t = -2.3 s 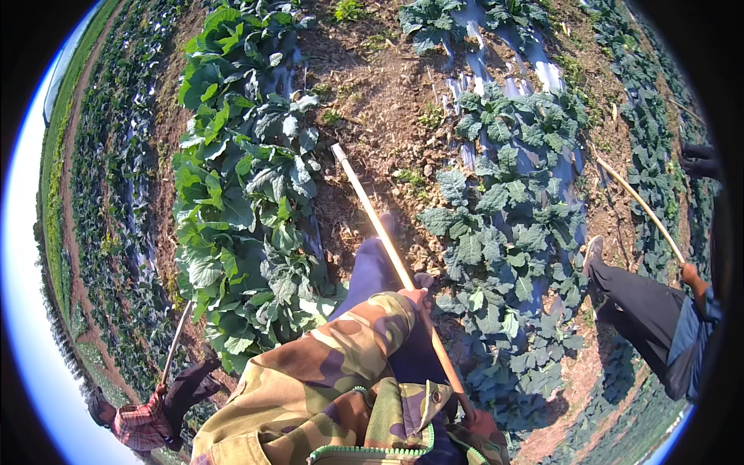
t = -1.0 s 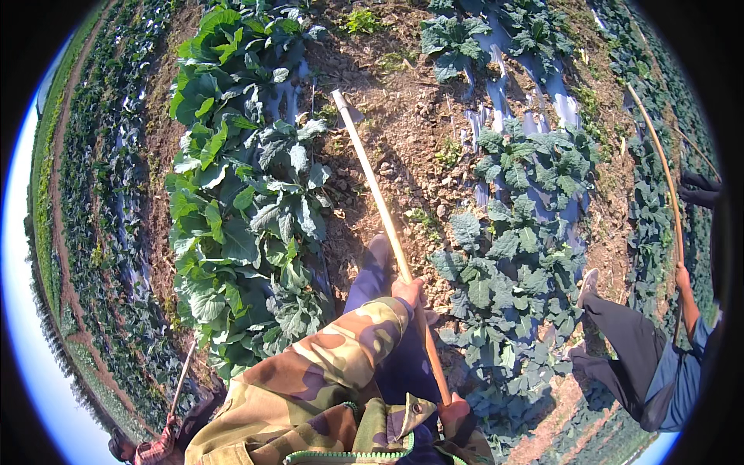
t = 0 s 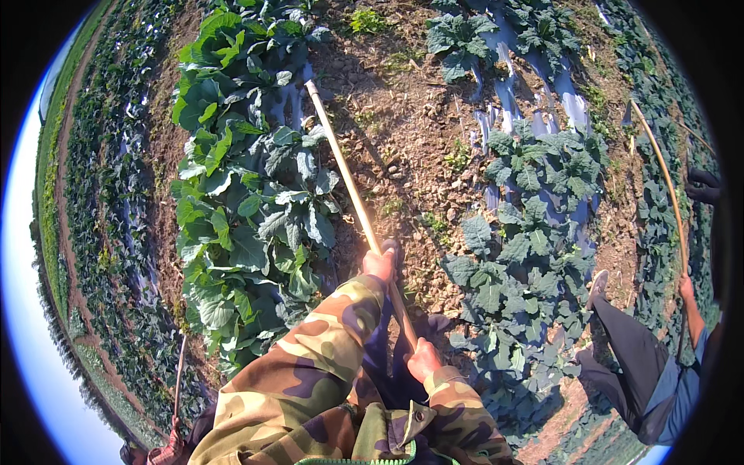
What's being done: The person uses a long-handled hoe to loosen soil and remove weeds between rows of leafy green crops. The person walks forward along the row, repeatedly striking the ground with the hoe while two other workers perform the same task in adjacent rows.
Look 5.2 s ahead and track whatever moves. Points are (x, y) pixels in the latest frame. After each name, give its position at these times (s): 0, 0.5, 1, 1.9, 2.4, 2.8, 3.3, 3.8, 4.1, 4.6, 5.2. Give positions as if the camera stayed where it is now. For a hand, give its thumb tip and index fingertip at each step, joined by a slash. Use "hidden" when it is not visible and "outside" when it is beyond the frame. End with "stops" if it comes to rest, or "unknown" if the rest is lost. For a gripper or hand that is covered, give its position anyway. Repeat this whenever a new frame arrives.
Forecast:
long wooden-handled hoe: (365, 223) (376, 230) (363, 233) (380, 238) (380, 250) (370, 246) (374, 257) (394, 288) (411, 280) (403, 275) (402, 239)
left hand: (391, 251)/(388, 260) (399, 250)/(397, 260) (386, 251)/(383, 261) (403, 262)/(398, 270) (406, 276)/(402, 282) (394, 265)/(390, 272) (393, 268)/(391, 279) (425, 321)/(418, 327) (438, 314)/(433, 318) (433, 311)/(426, 316) (428, 273)/(425, 280)
right hand: (405, 355)/(417, 352) (414, 367)/(422, 367) (408, 367)/(416, 366) (425, 386)/(431, 384) (426, 391)/(433, 389) (419, 382)/(425, 380) (424, 395)/(432, 392) (444, 428)/(452, 424) (447, 422)/(454, 419) (445, 419)/(452, 413) (444, 390)/(450, 386)

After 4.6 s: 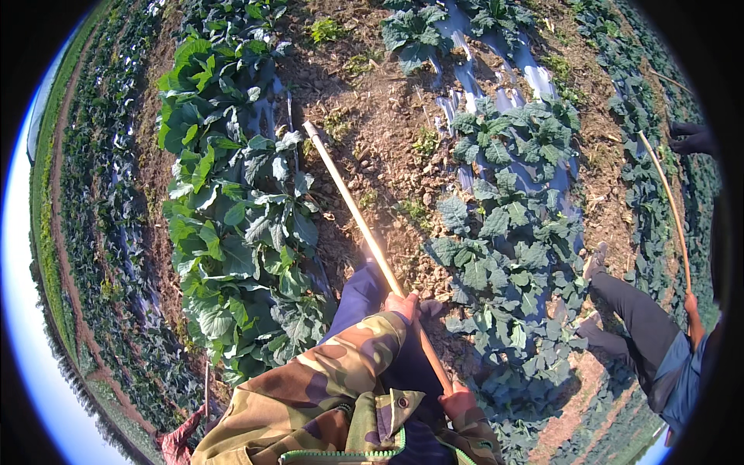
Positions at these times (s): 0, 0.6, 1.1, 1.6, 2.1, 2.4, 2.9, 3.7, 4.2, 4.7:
long wooden-handled hoe: (379, 257) (372, 222) (381, 243) (389, 249) (386, 251) (380, 231) (401, 260) (420, 283) (402, 302) (468, 299)
left hand: (414, 289)/(408, 296) (402, 252)/(400, 259) (414, 286)/(410, 294) (418, 281)/(414, 285) (410, 275)/(406, 282) (409, 264)/(404, 270) (422, 279)/(418, 284) (441, 305)/(439, 304) (417, 301)/(414, 306) (486, 313)/(481, 317)
right hand: (441, 398)/(448, 392) (435, 367)/(442, 364) (424, 381)/(435, 376) (441, 397)/(446, 397) (421, 387)/(434, 384) (426, 366)/(436, 367) (443, 411)/(450, 406) (458, 438)/(466, 438) (462, 438)/(469, 433) (488, 461)/(496, 459)

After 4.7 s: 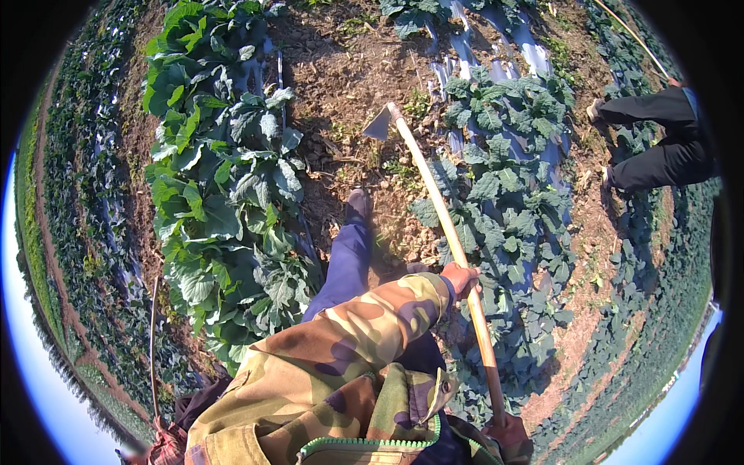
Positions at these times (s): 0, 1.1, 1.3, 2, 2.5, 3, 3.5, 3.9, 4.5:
long wooden-handled hoe: (459, 256) (458, 244) (441, 238) (390, 154) (396, 135) (405, 121) (334, 60) (317, 78) (319, 96)
left hand: (477, 272)/(472, 276) (480, 259)/(478, 262) (465, 259)/(460, 266) (419, 191)/(414, 196) (438, 172)/(434, 180) (437, 143)/(437, 148) (355, 69)/(356, 74) (338, 83)/(337, 90) (353, 113)/(351, 120)
right hand: (482, 428)/(490, 426) (512, 413)/(524, 410) (487, 414)/(496, 410) (429, 319)/(443, 319) (476, 305)/(493, 298) (516, 281)/(529, 275) (420, 161)/(434, 162) (402, 191)/(415, 193) (418, 226)/(427, 228)

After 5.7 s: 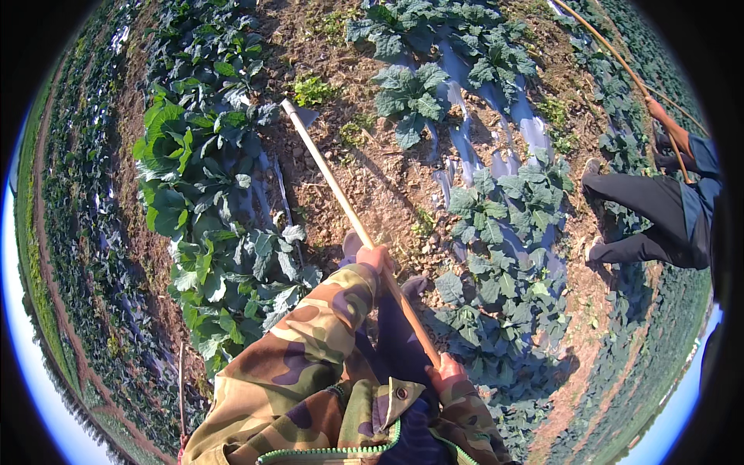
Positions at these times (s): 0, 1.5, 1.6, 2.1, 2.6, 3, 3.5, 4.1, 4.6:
long wooden-handled hoe: (360, 231) (389, 229) (391, 217) (388, 235) (393, 247) (396, 264) (414, 282) (399, 250) (409, 269)
left hand: (385, 249)/(384, 255) (412, 252)/(410, 260) (412, 241)/(411, 251) (414, 265)/(411, 274) (418, 279)/(414, 284) (425, 297)/(420, 305) (438, 319)/(433, 323) (428, 280)/(425, 287) (434, 297)/(431, 303)
right hand: (429, 370)/(441, 363) (436, 384)/(444, 383) (433, 365)/(443, 363) (429, 372)/(440, 369) (425, 387)/(435, 383) (435, 404)/(447, 398) (451, 438)/(460, 436) (437, 395)/(448, 388) (445, 419)/(455, 417)

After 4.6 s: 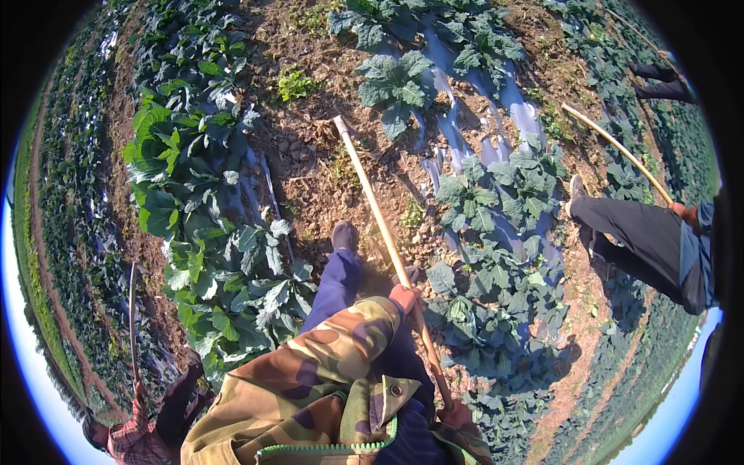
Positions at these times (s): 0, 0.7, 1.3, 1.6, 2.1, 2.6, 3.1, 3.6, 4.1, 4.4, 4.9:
long wooden-handled hoe: (395, 259) (390, 280) (378, 287) (381, 256) (386, 190) (388, 216) (391, 132) (396, 138) (402, 180) (382, 124) (382, 141)
left hand: (421, 287)/(418, 293) (414, 307)/(410, 310) (401, 305)/(398, 308) (407, 282)/(404, 287) (420, 252)/(410, 257) (416, 251)/(414, 260) (419, 174)/(420, 180) (429, 181)/(427, 189) (430, 196)/(429, 206) (407, 149)/(406, 156) (412, 170)/(409, 177)
right hand: (437, 413)/(447, 411) (439, 434)/(447, 434) (434, 427)/(442, 426) (434, 406)/(443, 406) (411, 321)/(419, 308) (418, 380)/(433, 380) (433, 272)/(448, 272) (445, 275)/(454, 271) (460, 354)/(475, 352) (436, 289)/(449, 290) (437, 314)/(450, 313)

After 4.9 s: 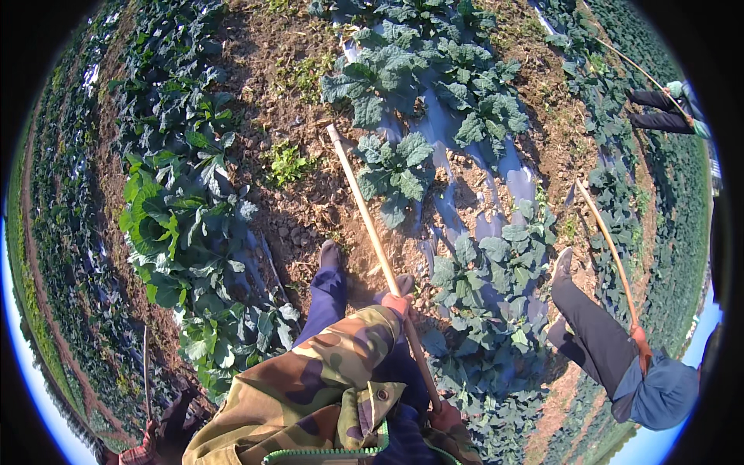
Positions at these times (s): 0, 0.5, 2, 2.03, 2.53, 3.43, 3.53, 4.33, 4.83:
long wooden-handled hoe: (385, 265) (388, 263) (357, 247) (355, 246) (380, 274) (378, 289) (371, 280) (369, 266) (333, 249)
left hand: (412, 296)/(408, 303) (415, 294)/(410, 305) (383, 264)/(382, 273) (379, 260)/(378, 269) (407, 303)/(408, 310) (404, 308)/(404, 317) (398, 299)/(397, 307) (392, 284)/(395, 294) (353, 254)/(349, 261)
right hand: (427, 415)/(437, 411) (424, 413)/(433, 410) (429, 394)/(440, 391) (427, 388)/(438, 385) (433, 422)/(446, 418) (440, 434)/(448, 434) (437, 428)/(446, 427) (434, 419)/(443, 418) (407, 389)/(419, 382)

